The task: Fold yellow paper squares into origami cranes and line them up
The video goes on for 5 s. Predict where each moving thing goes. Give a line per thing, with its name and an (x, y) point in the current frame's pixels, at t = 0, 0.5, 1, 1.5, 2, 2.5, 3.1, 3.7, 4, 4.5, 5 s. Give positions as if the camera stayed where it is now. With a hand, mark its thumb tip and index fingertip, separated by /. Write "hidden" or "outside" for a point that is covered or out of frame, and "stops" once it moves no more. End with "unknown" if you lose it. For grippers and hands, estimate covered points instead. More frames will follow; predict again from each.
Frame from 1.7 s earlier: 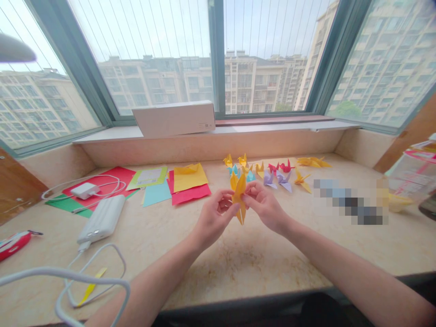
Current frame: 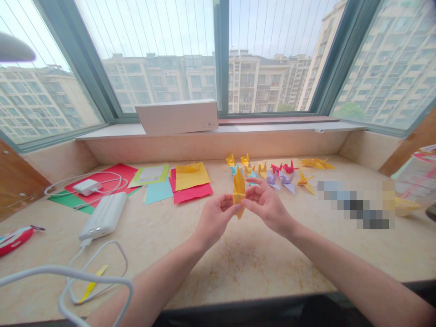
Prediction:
yellow origami crane: (239, 195) (243, 195) (246, 201) (245, 202) (242, 196) (240, 193) (241, 196) (246, 207) (248, 211) (242, 191) (237, 190)
left hand: (245, 205)/(243, 200) (247, 206)/(246, 206) (243, 204)/(241, 202) (243, 209)/(242, 201) (241, 207)/(240, 205) (241, 204)/(236, 191) (245, 204)/(244, 202) (250, 210)/(247, 213) (250, 210)/(248, 218) (236, 195)/(231, 187) (233, 193)/(229, 187)
right hand: (243, 201)/(245, 182) (243, 200)/(242, 198) (246, 200)/(240, 200) (246, 206)/(239, 201) (246, 203)/(245, 206) (242, 202)/(243, 189) (244, 198)/(240, 196) (246, 195)/(244, 199) (246, 193)/(246, 200) (252, 186)/(249, 187) (244, 197)/(242, 192)

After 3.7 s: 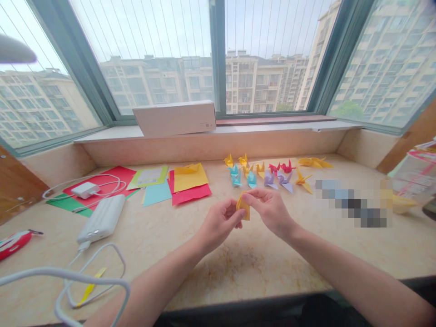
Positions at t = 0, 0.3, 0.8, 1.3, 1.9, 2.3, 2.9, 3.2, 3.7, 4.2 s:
yellow origami crane: (243, 208) (245, 211) (239, 192) (234, 190) (235, 194) (235, 197) (237, 200) (235, 201) (234, 198) (234, 195)
left hand: (247, 211)/(245, 214) (247, 211)/(246, 219) (233, 196)/(228, 188) (230, 194)/(226, 188) (234, 200)/(233, 189) (233, 199)/(236, 188) (233, 198)/(232, 193) (232, 196)/(227, 188) (229, 194)/(229, 186) (233, 198)/(226, 188)
right hand: (243, 196)/(241, 200) (243, 194)/(243, 200) (249, 187)/(246, 188) (241, 197)/(239, 192) (238, 205)/(237, 201) (239, 202)/(239, 200) (243, 198)/(242, 188) (242, 200)/(239, 196) (241, 204)/(236, 193) (241, 203)/(237, 188)

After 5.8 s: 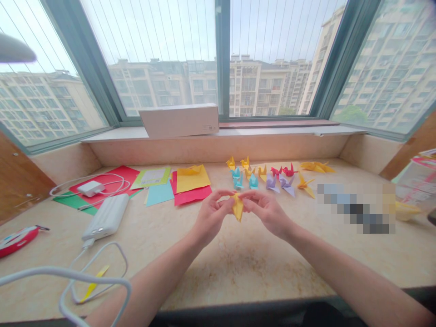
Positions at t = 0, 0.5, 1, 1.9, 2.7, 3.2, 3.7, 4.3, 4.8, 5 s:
yellow origami crane: (238, 207) (238, 196) (237, 198) (236, 198) (238, 195) (241, 196) (244, 199) (238, 196) stops
left hand: (237, 199)/(236, 196) (238, 203)/(233, 194) (241, 205)/(239, 200) (237, 200)/(229, 198) (239, 205)/(235, 200) (238, 205)/(238, 194) (238, 208)/(240, 202) (236, 200)/(235, 196) (236, 203)/(236, 195) (237, 204)/(237, 197)
right hand: (243, 202)/(238, 197) (240, 205)/(236, 201) (241, 204)/(238, 197) (240, 204)/(236, 201) (242, 203)/(241, 197) (245, 201)/(243, 195) (245, 204)/(245, 198) (244, 202)/(244, 189) (243, 201)/(243, 194) (242, 203)/(242, 198)

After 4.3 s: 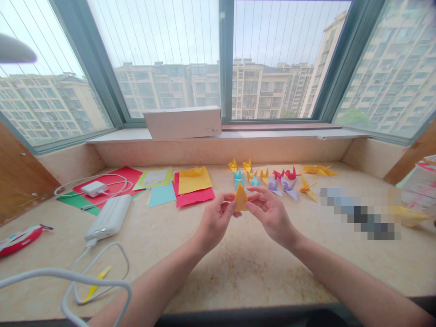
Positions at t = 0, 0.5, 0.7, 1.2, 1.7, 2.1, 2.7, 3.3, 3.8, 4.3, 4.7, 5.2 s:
yellow origami crane: (240, 199) (242, 200) (242, 200) (243, 200) (243, 204) (242, 201) (241, 203) (242, 206) (244, 202) (242, 205) (242, 206) (240, 208)
left hand: (238, 202)/(237, 198) (239, 205)/(238, 197) (240, 207)/(239, 199) (241, 206)/(240, 205) (239, 207)/(239, 209) (241, 203)/(235, 194) (240, 205)/(238, 202) (237, 207)/(240, 201) (245, 215)/(240, 209) (241, 207)/(232, 205) (241, 205)/(239, 199) (239, 204)/(237, 199)
right hand: (246, 204)/(247, 191) (246, 204)/(246, 197) (244, 206)/(244, 200) (249, 209)/(245, 206) (251, 209)/(244, 209) (247, 206)/(249, 190) (247, 205)/(242, 201) (250, 205)/(244, 203) (251, 201)/(246, 201) (247, 205)/(247, 200) (246, 205)/(245, 194) (245, 207)/(244, 202)

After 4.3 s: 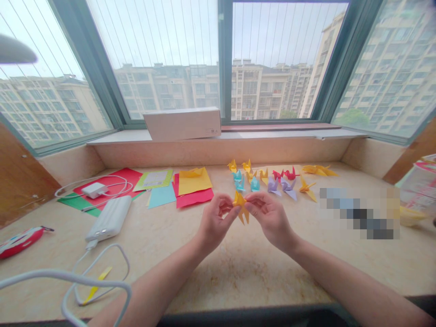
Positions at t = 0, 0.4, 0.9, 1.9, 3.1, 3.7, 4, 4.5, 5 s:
yellow origami crane: (241, 205) (241, 206) (239, 209) (238, 213) (244, 222) (244, 222) (238, 215) (240, 205) (243, 208)
left hand: (240, 208)/(232, 205) (241, 205)/(238, 200) (238, 204)/(236, 200) (240, 206)/(239, 205) (245, 215)/(247, 220) (245, 213)/(246, 216) (240, 206)/(236, 207) (241, 205)/(240, 209) (245, 208)/(240, 217)
right hand: (246, 206)/(246, 201) (245, 205)/(244, 195) (244, 207)/(244, 203) (241, 210)/(242, 210) (247, 202)/(244, 205) (246, 204)/(242, 208) (242, 207)/(237, 198) (243, 208)/(236, 202) (245, 203)/(241, 211)

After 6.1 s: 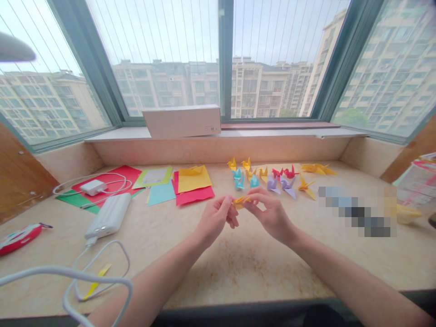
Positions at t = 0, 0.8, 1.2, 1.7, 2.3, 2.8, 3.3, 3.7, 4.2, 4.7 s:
left hand: (235, 196)/(237, 211) (243, 204)/(248, 212) (245, 207)/(241, 211) (241, 201)/(243, 204) (237, 198)/(237, 197) (238, 200)/(240, 197) (246, 212)/(245, 198) (244, 208)/(244, 201) stops
right hand: (244, 204)/(241, 204) (246, 199)/(244, 192) (245, 202)/(247, 201) (245, 201)/(244, 194) (248, 199)/(246, 185) (250, 197)/(248, 189) (248, 198)/(250, 188) (251, 197)/(250, 192) (253, 199)/(246, 195) (252, 199)/(246, 194)

